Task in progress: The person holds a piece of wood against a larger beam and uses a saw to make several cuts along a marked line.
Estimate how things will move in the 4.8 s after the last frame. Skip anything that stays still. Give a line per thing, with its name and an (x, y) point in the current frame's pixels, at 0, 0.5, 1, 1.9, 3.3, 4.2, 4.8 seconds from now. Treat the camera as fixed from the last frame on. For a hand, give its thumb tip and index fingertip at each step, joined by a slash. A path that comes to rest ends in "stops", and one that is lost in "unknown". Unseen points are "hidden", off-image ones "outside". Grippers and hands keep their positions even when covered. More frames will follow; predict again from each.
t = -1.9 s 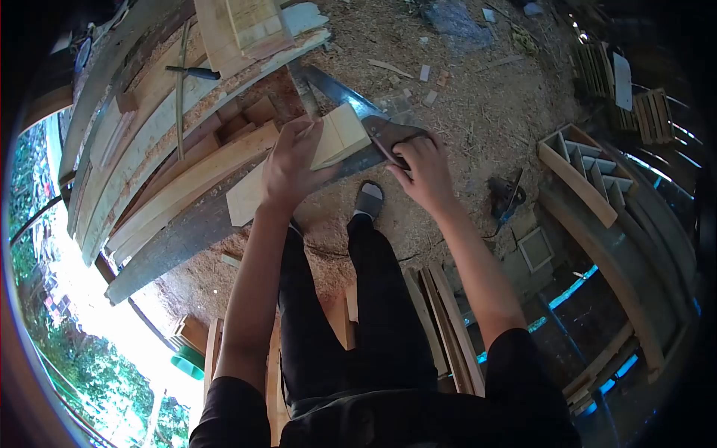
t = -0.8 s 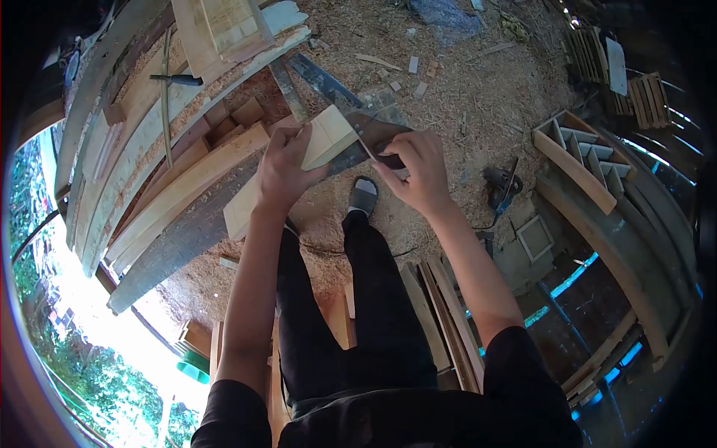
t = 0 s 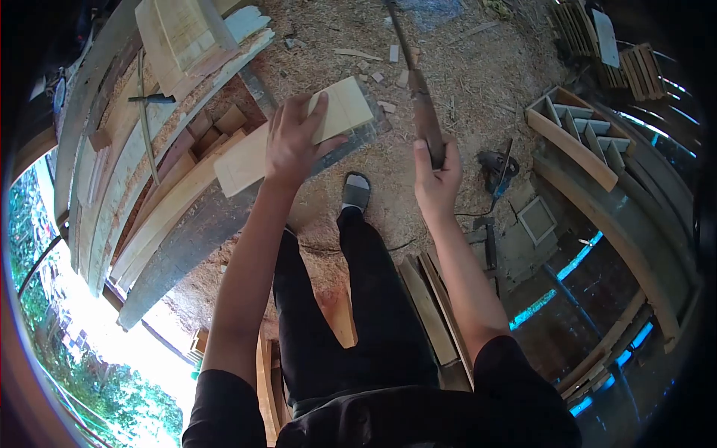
short pale wooden board: (294, 136) (311, 129) (325, 117) (329, 111) stops
hand saw with wooden handle: (414, 76) (427, 102) (452, 96) (414, 83) (391, 106) stops
left hand: (342, 141)/(324, 95) (359, 112)/(342, 78) (368, 82)/(351, 64) (349, 59)/(340, 62) (354, 60)/(349, 78) stops
right hand: (413, 143)/(419, 148) (439, 179)/(439, 178) (463, 165)/(454, 177) (421, 139)/(432, 112) (402, 164)/(414, 130) (401, 164)/(407, 135) (402, 157)/(410, 129)

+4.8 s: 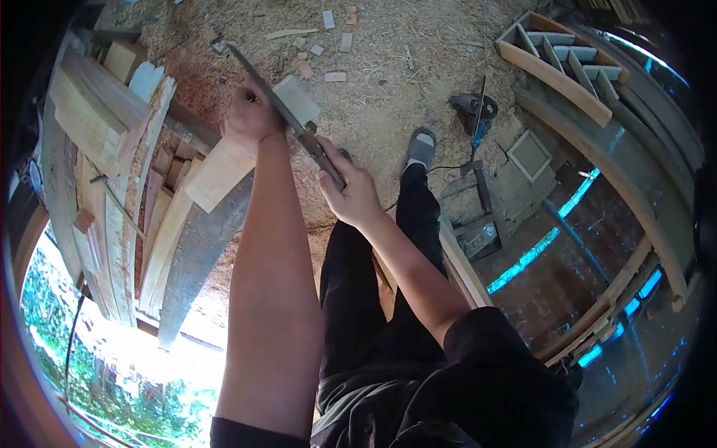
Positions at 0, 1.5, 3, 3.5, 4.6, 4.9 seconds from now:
hand saw with wooden handle: (295, 124) (296, 126) (318, 152) (314, 150) (304, 141) (306, 140)
left hand: (253, 78)/(257, 97) (252, 78)/(251, 92) (249, 96)/(247, 94) (246, 94)/(237, 103) (254, 82)/(246, 104) (256, 82)/(247, 103)
right hand: (321, 174)/(325, 138) (321, 173)/(325, 137) (352, 220)/(358, 207) (342, 207)/(352, 217) (339, 209)/(342, 163) (342, 205)/(343, 164)

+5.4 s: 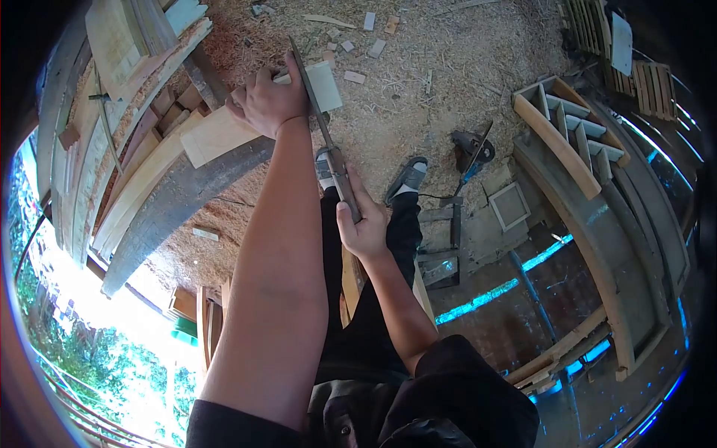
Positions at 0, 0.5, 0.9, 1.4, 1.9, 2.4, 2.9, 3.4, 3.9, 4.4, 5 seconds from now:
hand saw with wooden handle: (324, 130) (323, 129) (322, 124) (325, 124) (322, 122) (321, 117) (320, 117) (324, 125) (321, 115) (323, 122) (326, 131)
right hand: (343, 203)/(354, 162) (340, 202)/(351, 164) (341, 196)/(349, 156) (341, 192)/(352, 154) (336, 192)/(346, 154) (332, 183)/(345, 145) (334, 187)/(345, 148) (336, 191)/(346, 154) (334, 183)/(347, 145) (336, 186)/(347, 150) (337, 193)/(347, 158)

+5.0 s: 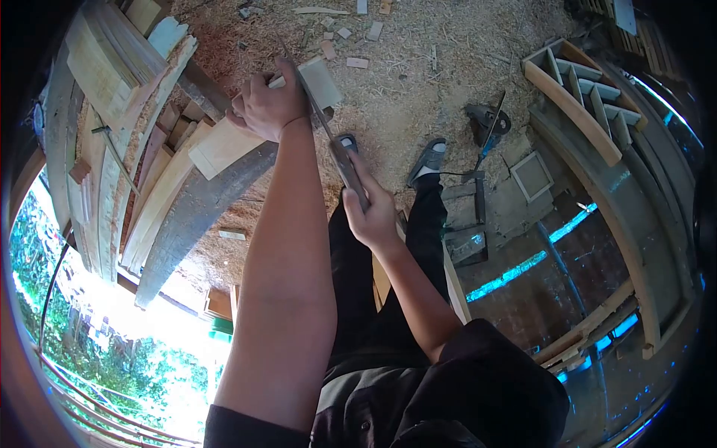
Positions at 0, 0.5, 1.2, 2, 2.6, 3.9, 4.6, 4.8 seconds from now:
hand saw with wooden handle: (328, 129) (317, 114) (332, 137) (336, 141) (323, 118) (361, 138) (324, 119) (322, 123)
left hand: (282, 58)/(273, 77) (277, 65)/(273, 77) (279, 66)/(274, 79) (274, 69)/(272, 80) (274, 70)/(272, 80) (270, 74)/(273, 79) (272, 73)/(268, 77) (277, 66)/(269, 73)
right hand: (348, 189)/(354, 153) (339, 175)/(348, 137) (353, 202)/(360, 166) (360, 209)/(365, 175) (344, 177)/(350, 141) (375, 208)/(380, 176) (345, 170)/(350, 136) (341, 176)/(347, 140)

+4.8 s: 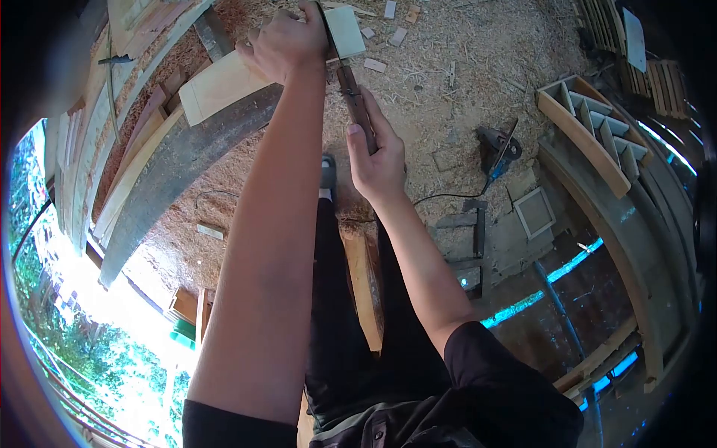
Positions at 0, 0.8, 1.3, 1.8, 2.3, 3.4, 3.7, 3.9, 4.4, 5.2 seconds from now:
hand saw with wooden handle: (339, 60) (339, 58) (341, 57) (346, 70) (348, 79) (344, 72) (352, 97) (349, 86) (357, 112) (395, 51)
right hand: (349, 128)/(364, 90) (345, 130)/(362, 92) (349, 127)/(365, 92) (354, 140)/(368, 103) (356, 148)/(373, 108) (354, 147)/(367, 109) (359, 167)/(376, 128) (357, 158)/(374, 119) (364, 180)/(381, 140) (398, 116)/(409, 83)

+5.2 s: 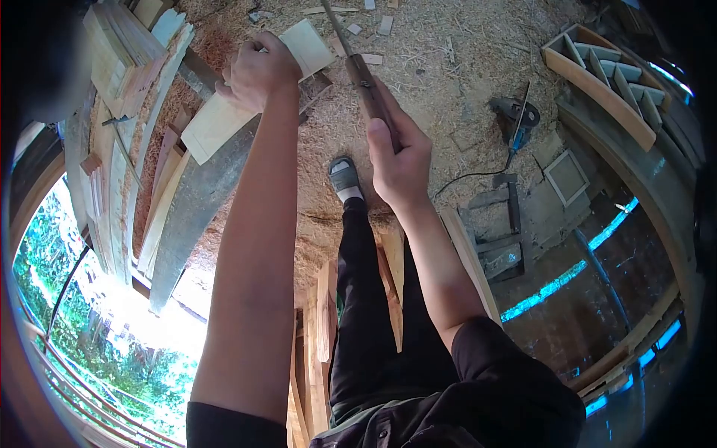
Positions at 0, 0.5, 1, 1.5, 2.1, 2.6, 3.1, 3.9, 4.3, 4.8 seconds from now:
hand saw with wooden handle: (350, 56) (312, 84) (311, 83) (318, 93) (319, 92) (319, 92) (332, 110) (330, 107) stops
right hand: (369, 121)/(377, 83) (337, 151)/(346, 110) (335, 149)/(344, 106) (340, 158)/(349, 113) (344, 156)/(352, 113) (346, 156)/(353, 115) (356, 173)/(362, 130) (355, 171)/(361, 129) stops

